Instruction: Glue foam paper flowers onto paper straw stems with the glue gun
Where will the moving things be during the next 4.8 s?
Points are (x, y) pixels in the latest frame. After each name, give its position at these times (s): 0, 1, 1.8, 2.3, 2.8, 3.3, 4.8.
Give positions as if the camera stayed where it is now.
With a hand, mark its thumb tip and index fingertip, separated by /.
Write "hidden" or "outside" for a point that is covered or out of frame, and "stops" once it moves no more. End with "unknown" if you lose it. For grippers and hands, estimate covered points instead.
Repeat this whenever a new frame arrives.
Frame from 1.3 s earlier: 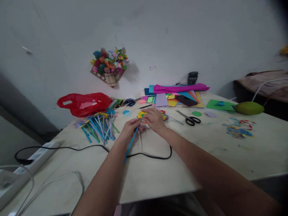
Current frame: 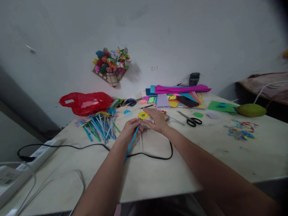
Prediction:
blue paper straw stem: (132, 142) (130, 143) (120, 134) (131, 143) (135, 144) (134, 144) (135, 139)
right hand: (145, 120)/(143, 110) (146, 117)/(143, 116) (146, 117)/(148, 120) (146, 118)/(146, 119) (147, 118)/(143, 117) (146, 118)/(145, 120) (146, 117)/(144, 116)

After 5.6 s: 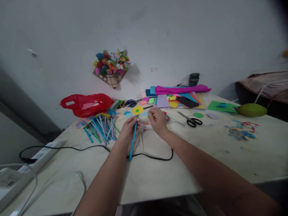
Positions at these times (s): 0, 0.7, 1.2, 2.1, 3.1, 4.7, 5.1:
blue paper straw stem: (134, 138) (133, 141) (133, 139) (133, 138) (132, 130) (97, 123) hidden
yellow foam flower with green center: (138, 110) (141, 112) (142, 113) (140, 112) (121, 106) (87, 112) hidden
left hand: (138, 118)/(138, 117) (140, 120)/(141, 118) (140, 120)/(142, 120) (139, 119)/(140, 118) (121, 114)/(123, 115) (99, 123)/(100, 123) unknown
right hand: (149, 114)/(148, 113) (143, 119)/(141, 113) (144, 118)/(142, 119) (151, 114)/(151, 116) (135, 133)/(132, 137) (139, 128)/(136, 130) (144, 118)/(143, 122)

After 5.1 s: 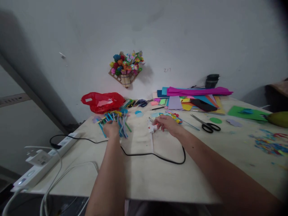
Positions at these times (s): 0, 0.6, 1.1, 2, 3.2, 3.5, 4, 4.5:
blue paper straw stem: (190, 125) hidden hidden hidden (180, 116) (171, 112) (160, 126) (152, 143)
right hand: (156, 118)/(155, 122) (181, 104)/(181, 112) (177, 106)/(179, 115) unknown

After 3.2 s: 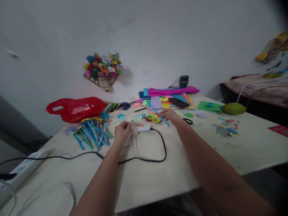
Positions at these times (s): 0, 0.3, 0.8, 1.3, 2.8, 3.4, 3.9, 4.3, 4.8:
blue paper straw stem: (160, 116) (150, 113) (141, 128) (133, 147) (133, 153) (127, 148) stops
left hand: (131, 123)/(131, 127) (131, 121)/(132, 125) (125, 119)/(127, 121) (133, 125)/(134, 126) (138, 128)/(139, 130) (136, 124)/(139, 126) (136, 126)/(137, 127) stops
right hand: (159, 115)/(159, 116) (152, 116)/(153, 116) (140, 129)/(140, 129) (139, 122)/(139, 125) (138, 125)/(138, 126) (137, 121)/(137, 122) (138, 121)/(137, 122) (139, 122)/(136, 120) (139, 123)/(137, 123)

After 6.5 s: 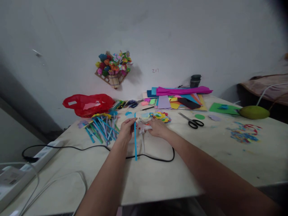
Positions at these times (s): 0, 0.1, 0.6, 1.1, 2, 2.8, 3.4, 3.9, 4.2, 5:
white hot glue gun: (145, 127) (145, 127) (150, 121) (153, 118) (159, 113) stops
left hand: (137, 119)/(137, 119) (136, 119)/(136, 119) (137, 119)/(137, 120) (141, 121)/(141, 123) stops
right hand: (149, 129)/(147, 123) (150, 131)/(146, 124) (152, 124)/(152, 120) unknown

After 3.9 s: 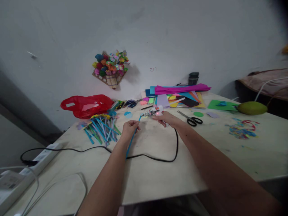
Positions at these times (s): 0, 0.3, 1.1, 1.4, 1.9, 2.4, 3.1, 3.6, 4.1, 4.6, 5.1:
white hot glue gun: (158, 112) (157, 112) (158, 112) (158, 112) (158, 112) (156, 114) (143, 125) (143, 125) (143, 127) (147, 126) (147, 126)
right hand: (153, 117)/(160, 122) (153, 117)/(160, 122) (153, 117)/(160, 121) (153, 117)/(160, 121) (153, 118)/(160, 122) (152, 119)/(156, 122) (149, 128)/(144, 122) (149, 128)/(143, 121) (144, 127)/(144, 124) (164, 110)/(163, 109) (161, 119)/(161, 117)

